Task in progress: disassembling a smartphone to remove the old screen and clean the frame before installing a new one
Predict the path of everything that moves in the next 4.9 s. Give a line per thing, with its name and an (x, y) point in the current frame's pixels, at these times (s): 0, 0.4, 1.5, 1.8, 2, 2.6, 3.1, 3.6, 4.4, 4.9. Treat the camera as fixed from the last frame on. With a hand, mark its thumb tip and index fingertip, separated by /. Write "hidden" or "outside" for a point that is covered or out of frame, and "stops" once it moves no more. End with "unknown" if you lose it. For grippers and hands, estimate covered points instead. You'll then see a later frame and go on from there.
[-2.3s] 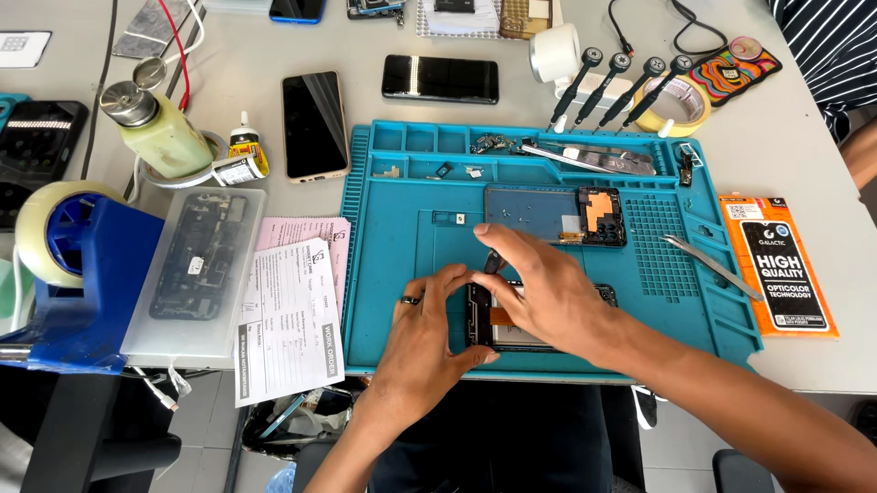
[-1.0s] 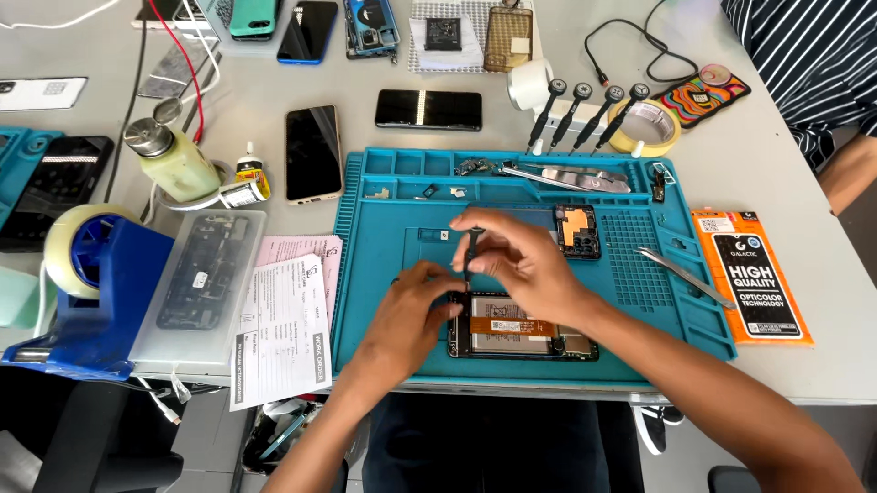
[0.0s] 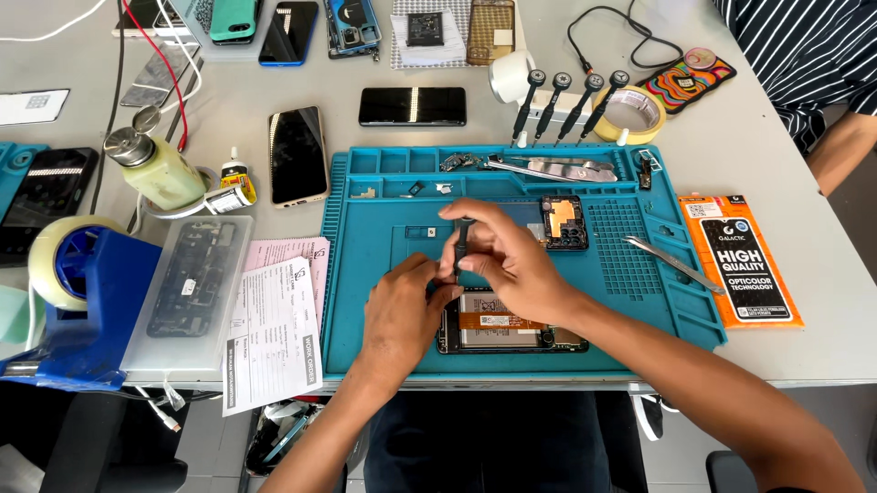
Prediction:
black precision screwdriver: (460, 246) (540, 175) (443, 273) (441, 270) (441, 274) (435, 275) (446, 270) (453, 265) (548, 247) (461, 282)
left hand: (455, 287)/(451, 284) (466, 259)/(464, 260) (431, 283)/(437, 288) (431, 288)/(438, 286) (432, 292)/(439, 285) (425, 284)/(435, 284) (441, 287)/(434, 287) (442, 285)/(438, 289) (466, 240)/(463, 237) (444, 289)/(448, 291)
right hand: (459, 263)/(450, 205) (531, 189)/(560, 120) (434, 278)/(431, 233) (442, 251)/(426, 240) (440, 255)/(449, 244) (449, 276)/(421, 276) (472, 262)/(439, 265) (479, 255)/(457, 254) (557, 252)/(549, 237) (476, 282)/(471, 274)

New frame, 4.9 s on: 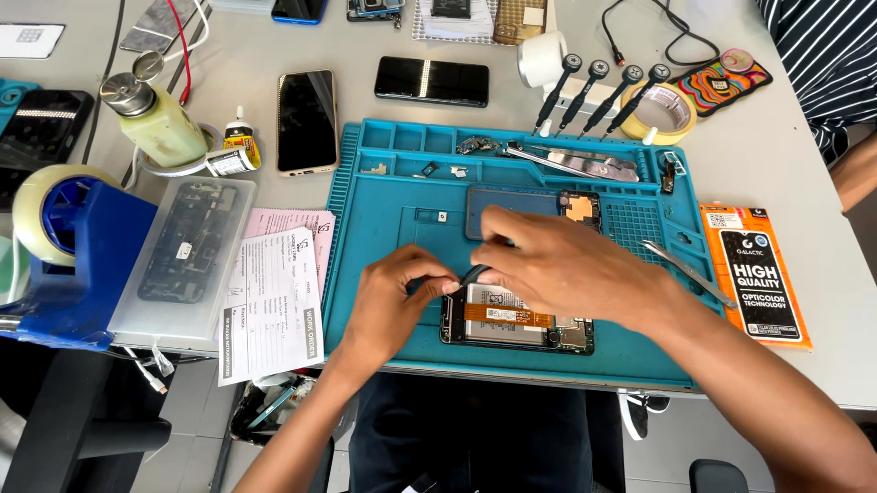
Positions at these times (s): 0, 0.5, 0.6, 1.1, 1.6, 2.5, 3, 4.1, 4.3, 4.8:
black precision screwdriver: (476, 273) (466, 269) hidden hidden hidden (525, 248) (476, 285) hidden hidden (472, 286)
opened smartphone with orange flex cable: (517, 316) (511, 326) (510, 328) (513, 330) (511, 336) (519, 316) (517, 325) stops
left hand: (456, 278)/(460, 280) (444, 285)/(444, 290) (445, 291)/(445, 291) (436, 303)/(447, 289) (443, 300)/(444, 292) (471, 232)/(486, 232) (466, 287)/(467, 288) (460, 287)/(465, 291) (455, 299)/(466, 293) (454, 297)/(468, 292)
right hand: (492, 274)/(487, 265) (476, 289)/(466, 282) (474, 287)/(467, 276) (454, 300)/(479, 286) (455, 308)/(469, 284) (531, 256)/(529, 236) (498, 281)/(488, 289) (487, 299)/(485, 277) (515, 273)/(481, 270) (488, 290)/(473, 274)

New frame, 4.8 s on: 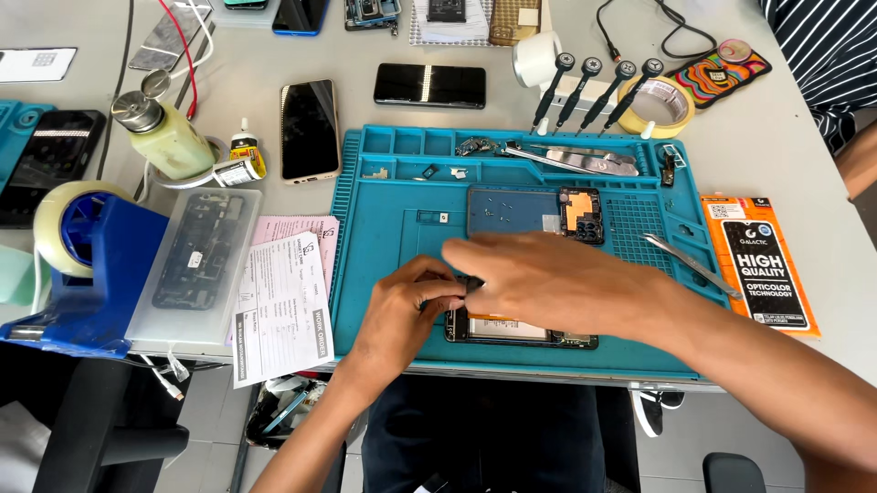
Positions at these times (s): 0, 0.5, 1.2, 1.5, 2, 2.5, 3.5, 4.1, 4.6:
black precision screwdriver: (471, 283) (478, 279) (540, 257) (552, 260) (563, 259) (565, 261) (547, 259) (457, 302) hidden
opened smartphone with orange flex cable: (519, 326) (519, 325) (523, 310) (524, 311) (526, 307) (526, 308) (520, 315) (505, 331) (473, 338)
left hand: (455, 295)/(469, 291) (464, 302)/(464, 292) (458, 282)/(458, 283) (464, 293)/(456, 278) (435, 310)/(457, 302) (466, 306)/(460, 293) (495, 214)/(483, 209) (439, 298)/(449, 305) (450, 324)/(452, 303)
right hand: (487, 287)/(472, 272) (500, 277)/(492, 287) (545, 260)/(550, 246) (560, 267)/(559, 244) (571, 265)/(570, 246) (574, 267)/(577, 252) (545, 267)/(543, 246) (481, 298)/(480, 297) (460, 309)/(462, 295)

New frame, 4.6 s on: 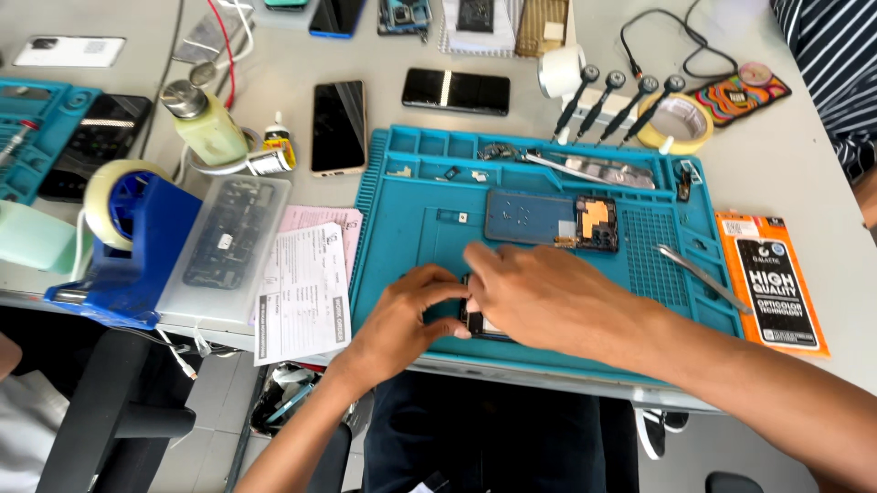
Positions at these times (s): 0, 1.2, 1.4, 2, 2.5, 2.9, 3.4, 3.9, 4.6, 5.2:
black precision screwdriver: hidden hidden hidden hidden (570, 190) (547, 212) (488, 303) (489, 308) (490, 317) hidden
opened smartphone with orange flex cable: (491, 329) (513, 322) (510, 321) (511, 318) (537, 302) (537, 302) (513, 321) (521, 303) (533, 278) (492, 292)
left hand: (467, 315)/(471, 296) (474, 328)/(476, 296) (473, 324)/(474, 295) (467, 313)/(472, 292) (485, 257)/(487, 255) (492, 229)/(504, 218) (488, 309)/(490, 309) (482, 311)/(487, 310) (461, 319)/(482, 311) (479, 323)/(485, 317)
right hand: (480, 300)/(482, 287) (488, 297)/(484, 281) (489, 299)/(502, 292) (494, 293)/(513, 285) (578, 203)/(573, 182) (551, 218)/(547, 204) (503, 302)/(530, 301) (496, 317)/(503, 307) (500, 333)/(479, 318) (504, 325)/(512, 311)

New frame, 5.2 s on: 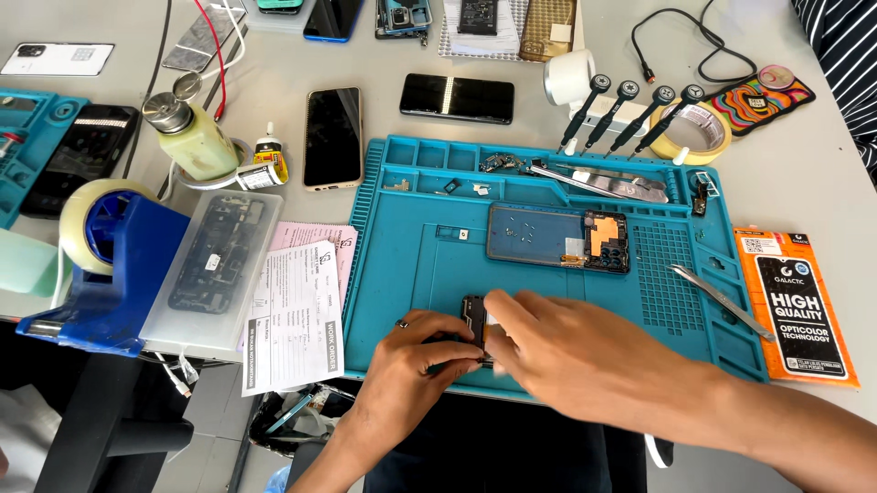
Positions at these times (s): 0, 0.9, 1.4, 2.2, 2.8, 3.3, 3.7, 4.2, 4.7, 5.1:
black precision screwdriver: hidden hidden (586, 290) (661, 296) (547, 356) hidden hidden hidden hidden hidden
opened smartphone with orange flex cable: (488, 326) (489, 327) (550, 340) (590, 345) (555, 362) (535, 358) (599, 340) (646, 327) (608, 318) (596, 323)
left hand: (474, 358)/(481, 352) (481, 357)/(477, 350) (516, 266)/(513, 271) (528, 378)/(535, 290) (522, 375)/(538, 350) (511, 367)/(533, 350) (507, 353)/(530, 346) (513, 361)/(524, 356) (517, 364)/(523, 355) (521, 366)/(528, 355)
right hand: (500, 365)/(509, 349) (513, 351)/(529, 343) (599, 292)/(601, 281) (667, 304)/(666, 286) (566, 349)/(574, 346) (565, 356)/(562, 353) (535, 391)/(539, 375) (543, 367)/(543, 355) (540, 376)/(554, 354) (573, 365)/(568, 359)

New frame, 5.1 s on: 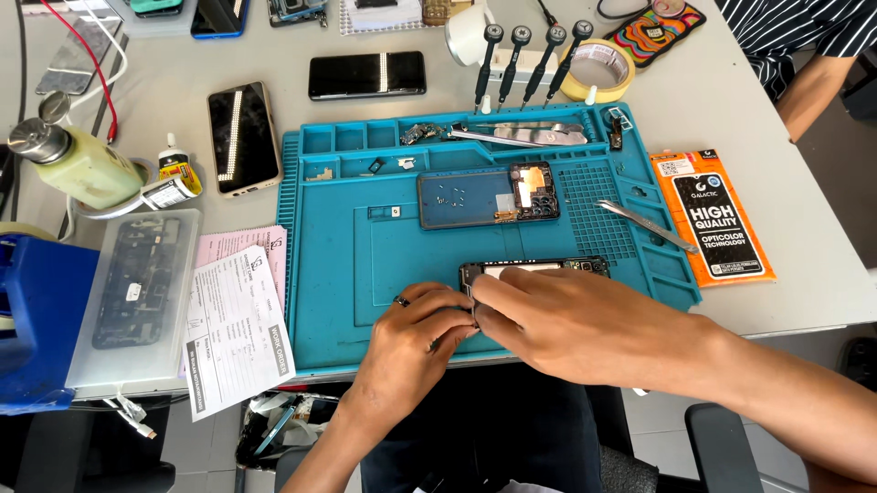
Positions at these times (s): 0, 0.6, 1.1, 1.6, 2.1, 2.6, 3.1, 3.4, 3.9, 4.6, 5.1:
black precision screwdriver: hidden (623, 227) (648, 244) (644, 244) (649, 249) (607, 294) (541, 294) (534, 288) (531, 297) (536, 298) (543, 290)
opened smartphone with orange flex cable: (534, 271) (541, 293) (541, 294) (545, 294) (542, 293) (543, 292) (535, 292) (532, 287) (531, 288) (536, 292) (540, 292)
black plastic speaker cover: (470, 281) (470, 281) (478, 305) (484, 309) (481, 307) (480, 286) (484, 297) (485, 299) (485, 292) (484, 285) (434, 244)
left hand: (471, 328)/(475, 316) (440, 206)/(452, 205) (453, 293)/(480, 296) (461, 295)/(481, 310) (460, 310)/(478, 308) (479, 331)/(482, 292) (472, 333)/(480, 257) (471, 333)/(481, 270) (459, 327)/(479, 285) (449, 329)/(485, 298) (403, 265)/(405, 274)
right hand: (513, 315)/(508, 310) (623, 234)/(620, 216) (656, 248)/(653, 232) (654, 252)/(651, 233) (652, 253)/(651, 237) (632, 293)/(623, 292) (554, 307)/(539, 273) (536, 295)/(546, 295) (533, 305)/(546, 300) (540, 307)/(547, 305) (552, 300)/(553, 301)

